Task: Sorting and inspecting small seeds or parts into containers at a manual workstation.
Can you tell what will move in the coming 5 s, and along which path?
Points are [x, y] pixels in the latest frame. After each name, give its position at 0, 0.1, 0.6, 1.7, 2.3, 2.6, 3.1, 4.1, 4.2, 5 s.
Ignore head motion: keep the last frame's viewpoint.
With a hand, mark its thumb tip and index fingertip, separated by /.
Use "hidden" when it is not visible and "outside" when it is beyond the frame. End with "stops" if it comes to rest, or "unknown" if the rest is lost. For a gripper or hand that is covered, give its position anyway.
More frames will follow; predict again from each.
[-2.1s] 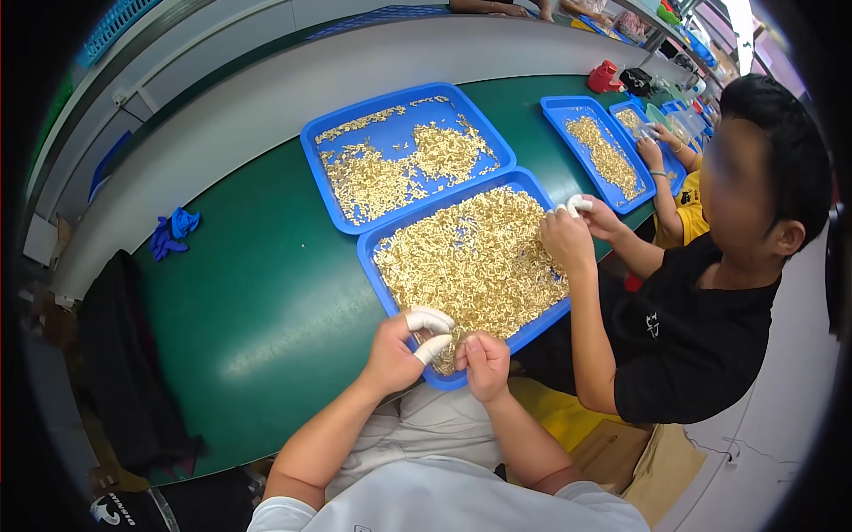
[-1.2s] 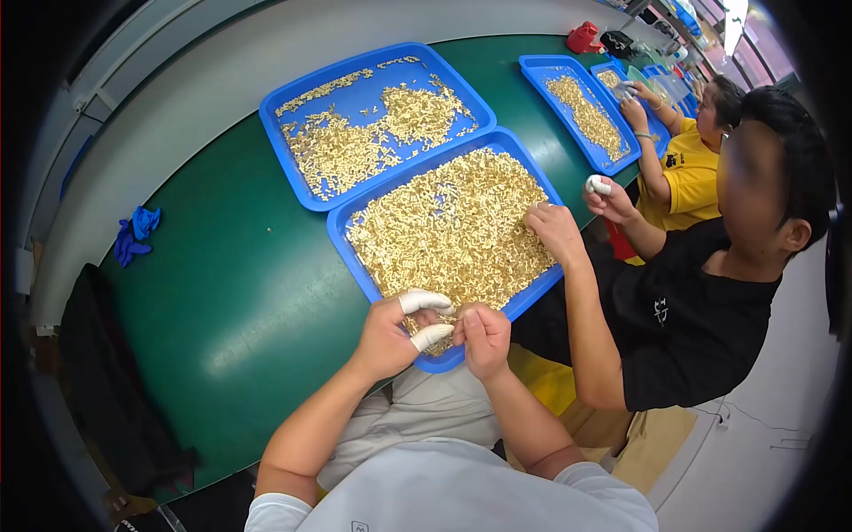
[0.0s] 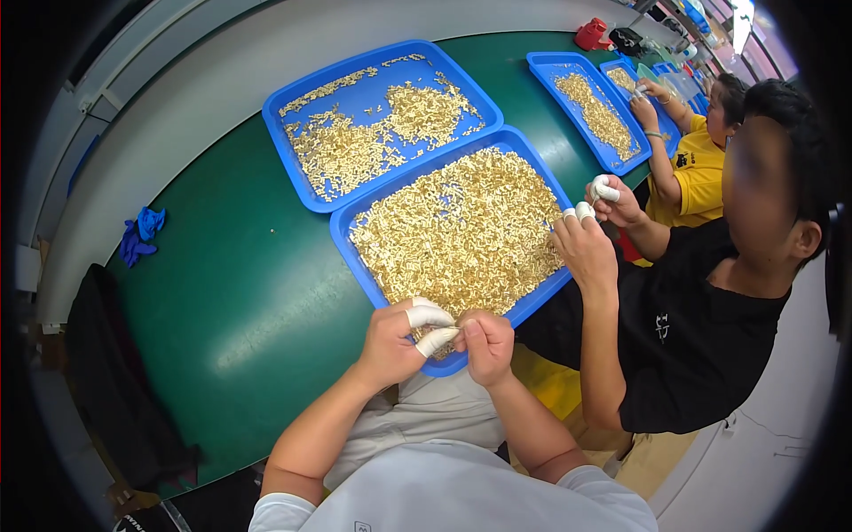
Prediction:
thin metal pin tool: [459, 327] [456, 327] [459, 328] [465, 317] [469, 308] [466, 305] [464, 309] [459, 304] stops
left hand: [451, 333]/[449, 320] [447, 330]/[446, 318] [446, 329]/[444, 322] [424, 303]/[435, 269] [443, 295]/[443, 285] [440, 300]/[445, 289] [443, 306]/[448, 295] [441, 297]/[443, 290] [439, 297]/[441, 288] [434, 302]/[435, 295]
right hand: [465, 319]/[459, 337] [466, 319]/[460, 337] [465, 318]/[457, 336] [486, 310]/[471, 327] [489, 304]/[474, 319] [488, 305]/[473, 319] [481, 305]/[468, 322] [476, 301]/[463, 323] stops

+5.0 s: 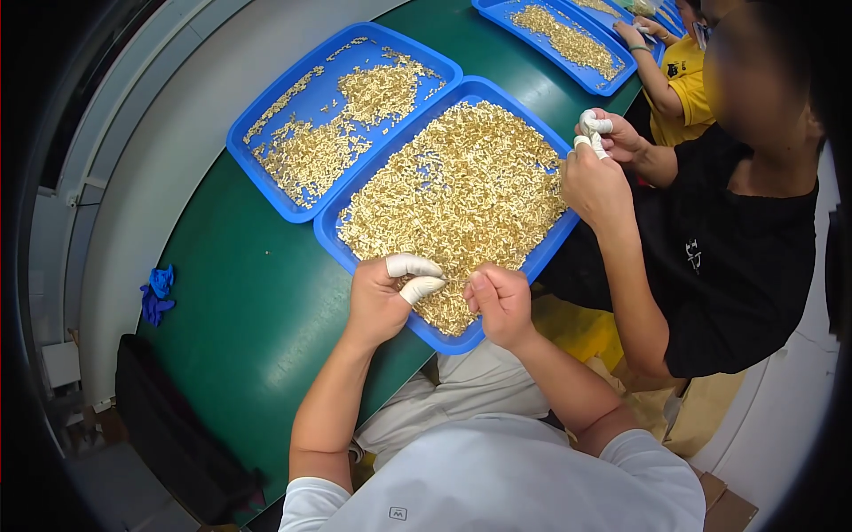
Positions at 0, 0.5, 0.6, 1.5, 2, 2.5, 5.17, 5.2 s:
thin metal pin tool: [461, 279] [477, 273] [474, 273] [465, 277] [463, 274] [451, 281] [458, 290] [457, 290]
small brass part: hidden hidden hidden [449, 271] [431, 265] [438, 277] [451, 293] [450, 293]
left hand: [436, 278]/[436, 271] [437, 268]/[430, 242] [441, 267]/[441, 248] [439, 278]/[437, 264] [427, 274]/[419, 251] [425, 277]/[425, 262] [446, 296]/[442, 288] [444, 295]/[440, 288]
right hand: [474, 272]/[470, 296] [491, 269]/[479, 292] [495, 267]/[481, 289] [479, 272]/[472, 294] [480, 271]/[472, 293] [469, 275]/[465, 295] stops

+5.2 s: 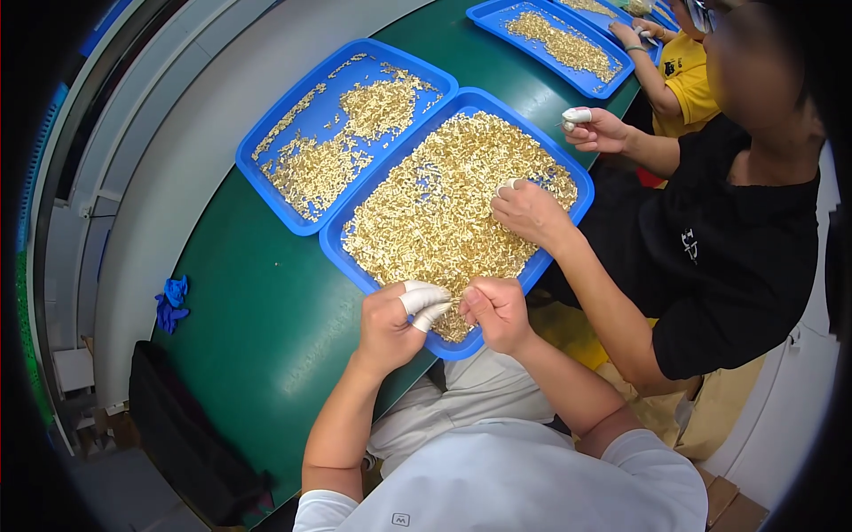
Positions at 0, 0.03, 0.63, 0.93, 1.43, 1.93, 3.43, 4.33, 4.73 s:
small brass part: [450, 301] [449, 301] [452, 302] [445, 297] [442, 296] [449, 298] [455, 302] [456, 305] [429, 289]
left hand: [445, 304]/[442, 296] [443, 303]/[439, 296] [448, 304]/[442, 296] [443, 303]/[438, 294] [443, 303]/[438, 289] [444, 302]/[440, 294] [443, 299]/[444, 291] [451, 307]/[447, 296] [419, 289]/[417, 280]

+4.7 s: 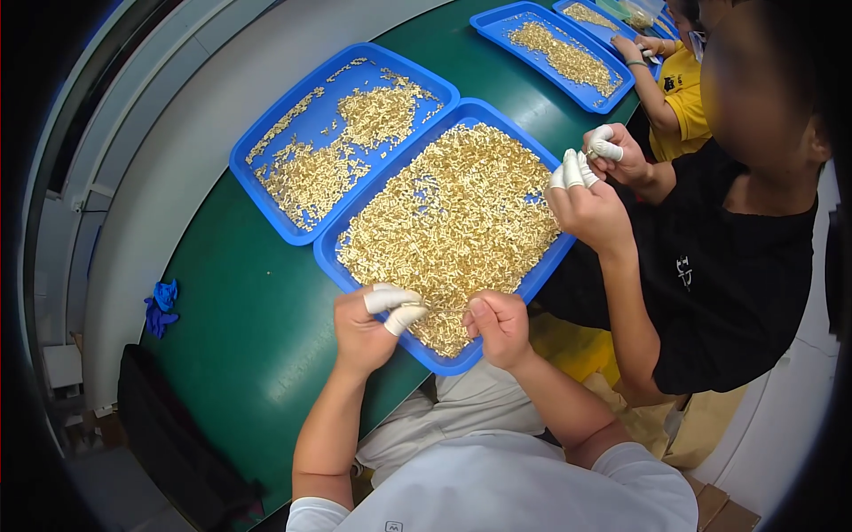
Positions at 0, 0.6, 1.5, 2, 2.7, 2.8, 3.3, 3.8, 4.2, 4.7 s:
thin metal pin tool: [451, 311] [461, 309] [466, 310] hidden hidden hidden hidden hidden [466, 282] [459, 286]
left hand: [417, 304]/[415, 295] [446, 318]/[442, 284] [329, 194]/[314, 175] [457, 293]/[453, 291] [456, 260]/[448, 261] [456, 265]/[447, 261] [443, 269]/[442, 262] [443, 284]/[441, 274] [440, 273]/[438, 271] [437, 285]/[438, 276]
right hand: [474, 299]/[468, 321] [475, 299]/[470, 322] [480, 297]/[474, 320] [508, 282]/[499, 303] [501, 236]/[493, 252] [496, 234]/[489, 249] [478, 256]/[478, 272] [474, 265]/[468, 285] [483, 274]/[473, 295] [477, 281]/[471, 302]

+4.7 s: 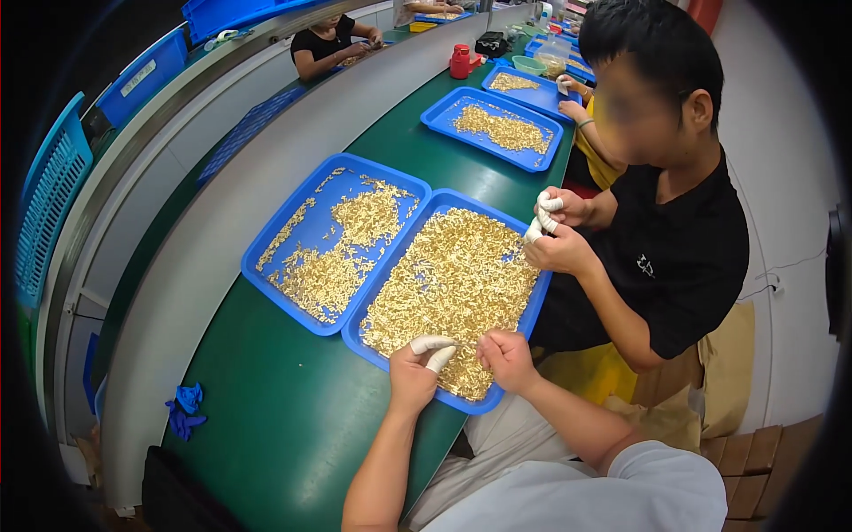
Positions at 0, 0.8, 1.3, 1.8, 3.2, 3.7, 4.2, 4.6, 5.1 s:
left hand: [451, 348]/[450, 340] [454, 350]/[451, 343] [459, 349]/[455, 345] [474, 351]/[466, 332] [454, 345]/[453, 339] [460, 351]/[461, 343] [455, 349]/[454, 345] [462, 356]/[460, 342] [454, 353]/[452, 346]

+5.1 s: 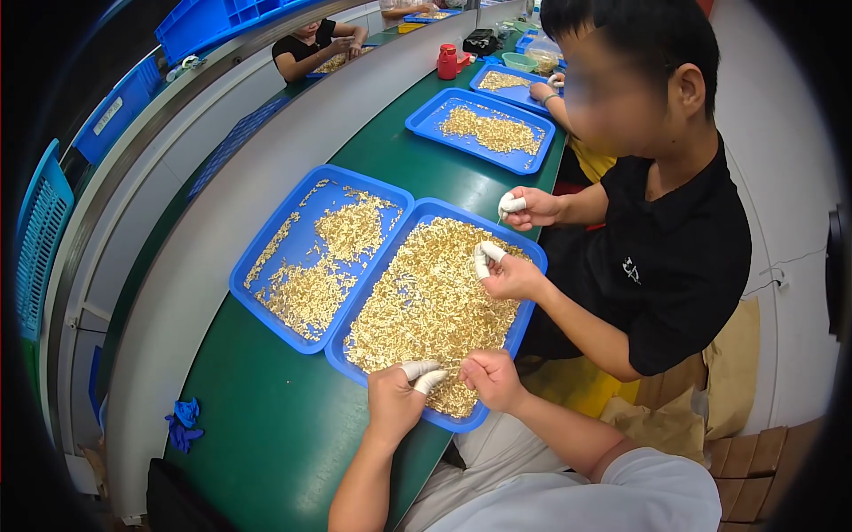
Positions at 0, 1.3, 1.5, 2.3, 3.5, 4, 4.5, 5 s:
left hand: [436, 370]/[434, 363] [451, 373]/[447, 365] [453, 375]/[447, 367] [451, 376]/[447, 369] [345, 304]/[329, 280] [458, 383]/[454, 375] [405, 364]/[404, 361] [459, 387]/[457, 363]

